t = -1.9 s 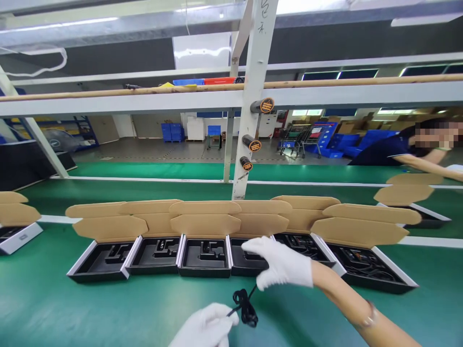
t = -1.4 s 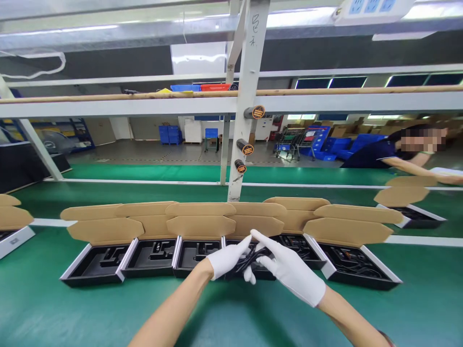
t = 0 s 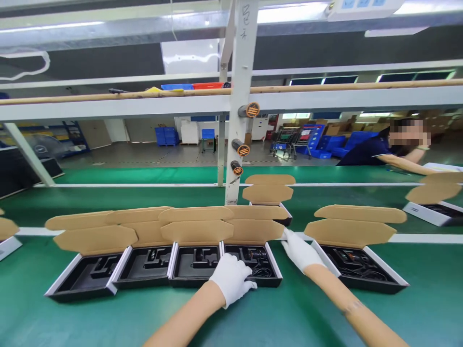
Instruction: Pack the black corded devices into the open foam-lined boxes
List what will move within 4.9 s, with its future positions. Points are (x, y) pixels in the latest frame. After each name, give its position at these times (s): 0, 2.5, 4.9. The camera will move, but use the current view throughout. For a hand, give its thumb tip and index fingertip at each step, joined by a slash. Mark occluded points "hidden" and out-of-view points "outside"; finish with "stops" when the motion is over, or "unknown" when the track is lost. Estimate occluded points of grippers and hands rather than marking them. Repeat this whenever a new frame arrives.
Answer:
black corded device: (255, 260) (306, 256) (306, 256)
open foam-lined box: (272, 212) (438, 222) (438, 222)
open foam-lined box: (253, 263) (309, 260) (309, 260)
left hand: (256, 284)/(246, 276) outside (217, 319)/outside

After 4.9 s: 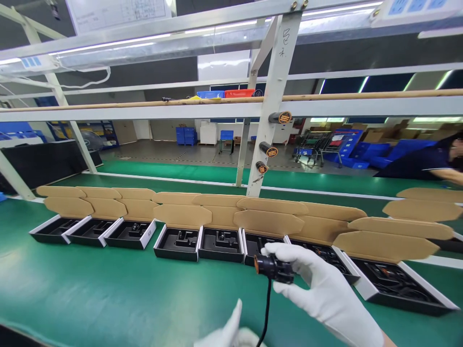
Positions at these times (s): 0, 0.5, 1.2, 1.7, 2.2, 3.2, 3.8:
black corded device: (274, 268) (288, 243) (260, 265) (271, 257) (267, 253) (273, 255) (292, 250)
open foam-lined box: (322, 260) (322, 260) (322, 260) (322, 260) (322, 260) hidden outside
right hand: (271, 275)/(266, 253) (292, 245)/(289, 233) (269, 279)/(257, 243) (281, 243)/(279, 237) (277, 255)/(280, 255) unknown

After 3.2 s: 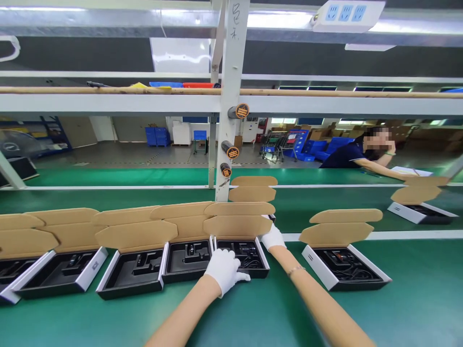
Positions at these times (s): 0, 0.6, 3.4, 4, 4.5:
black corded device: (247, 255) (264, 247) stops
open foam-lined box: (241, 257) (241, 258) (290, 266) stops
left hand: (252, 276)/(235, 266) (237, 276)/(228, 257) outside unknown

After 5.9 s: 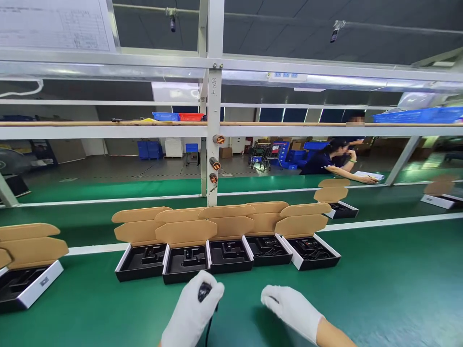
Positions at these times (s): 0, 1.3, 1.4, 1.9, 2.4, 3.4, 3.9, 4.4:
black corded device: (205, 291) (181, 274) (182, 270) (204, 286) (211, 289) (238, 240) (236, 242) (226, 240)
round black cap with orange logo: (214, 179) (215, 180) (215, 179) (213, 286) hidden hidden hidden hidden
left hand: (219, 281)/(214, 292) (183, 253)/(189, 272) (185, 248)/(191, 266) (212, 247)/(218, 278) (207, 272)/(208, 255) unknown
right hand: (267, 291)/(263, 298) (212, 178)/(215, 176) (213, 179)/(216, 176) (215, 292)/(205, 290) (216, 294)/(205, 278) (243, 245)/(240, 232) (242, 245)/(241, 247) (221, 243)/(221, 246)

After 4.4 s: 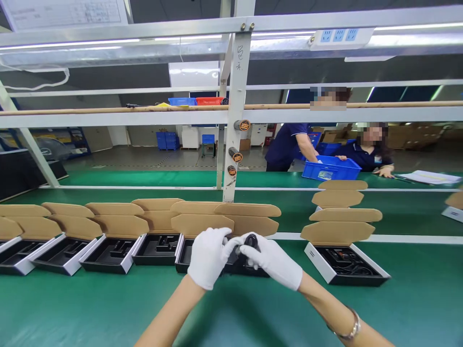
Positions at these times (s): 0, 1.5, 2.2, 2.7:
black corded device: (246, 247) (255, 255) (279, 263) (279, 263)
open foam-lined box: (247, 257) (249, 255) (264, 259) (274, 259)
open foam-lined box: (191, 254) (191, 254) (215, 265) (212, 270)
left hand: (234, 238)/(233, 235) (252, 272)/(248, 268) (212, 273)/(211, 264) (209, 273)/(209, 269)
right hand: (238, 245)/(237, 248) (252, 271)/(254, 259) (270, 274)/(270, 270) (277, 272)/(278, 267)

